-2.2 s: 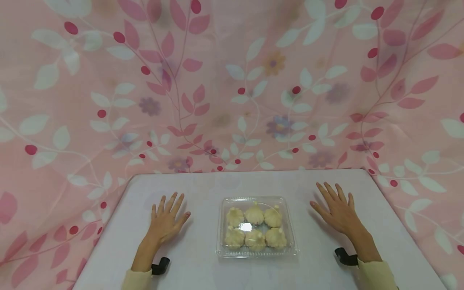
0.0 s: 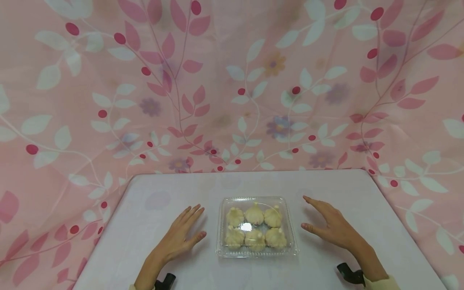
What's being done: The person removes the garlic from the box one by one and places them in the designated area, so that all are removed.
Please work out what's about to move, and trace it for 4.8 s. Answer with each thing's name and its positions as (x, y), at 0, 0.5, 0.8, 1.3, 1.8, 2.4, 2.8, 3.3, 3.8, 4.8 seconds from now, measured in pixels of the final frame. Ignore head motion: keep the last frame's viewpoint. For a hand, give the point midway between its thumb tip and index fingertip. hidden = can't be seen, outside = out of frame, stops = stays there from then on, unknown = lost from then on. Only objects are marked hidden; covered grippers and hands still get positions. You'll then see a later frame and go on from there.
left hand: (202, 222) (205, 226) (207, 228) (209, 232) (209, 234) (210, 237) (212, 239) (214, 242) stops
right hand: (302, 212) (301, 216) (299, 218) (298, 223) (297, 228) (297, 234) (295, 236) (295, 240) stops

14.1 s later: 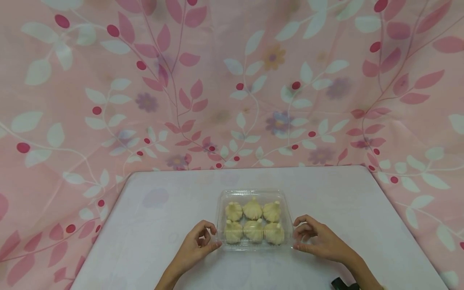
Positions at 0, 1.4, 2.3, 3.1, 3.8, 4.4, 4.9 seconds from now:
left hand: (216, 240) (212, 213) (212, 179) (215, 177) (217, 186) (219, 193) (219, 197)

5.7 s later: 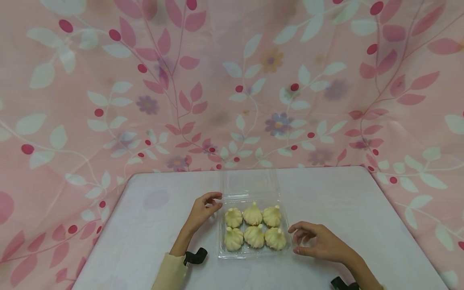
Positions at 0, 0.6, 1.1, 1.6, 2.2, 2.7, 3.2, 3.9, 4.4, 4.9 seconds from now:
left hand: (220, 201) (220, 201) (220, 201) (218, 203) (218, 219) (220, 229) (220, 231) (225, 232) stops

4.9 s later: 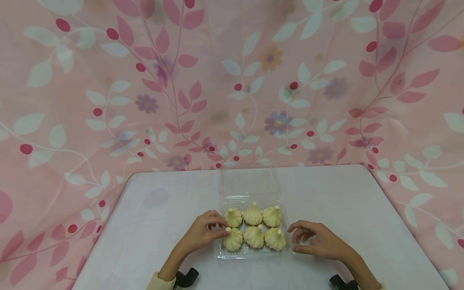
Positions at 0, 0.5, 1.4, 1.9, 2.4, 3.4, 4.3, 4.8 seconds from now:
white garlic bulb: (233, 239) (232, 237) (224, 229) (217, 223) (210, 216) (204, 212) stops
left hand: (227, 233) (224, 230) (213, 223) (205, 217) (197, 212) (194, 208) stops

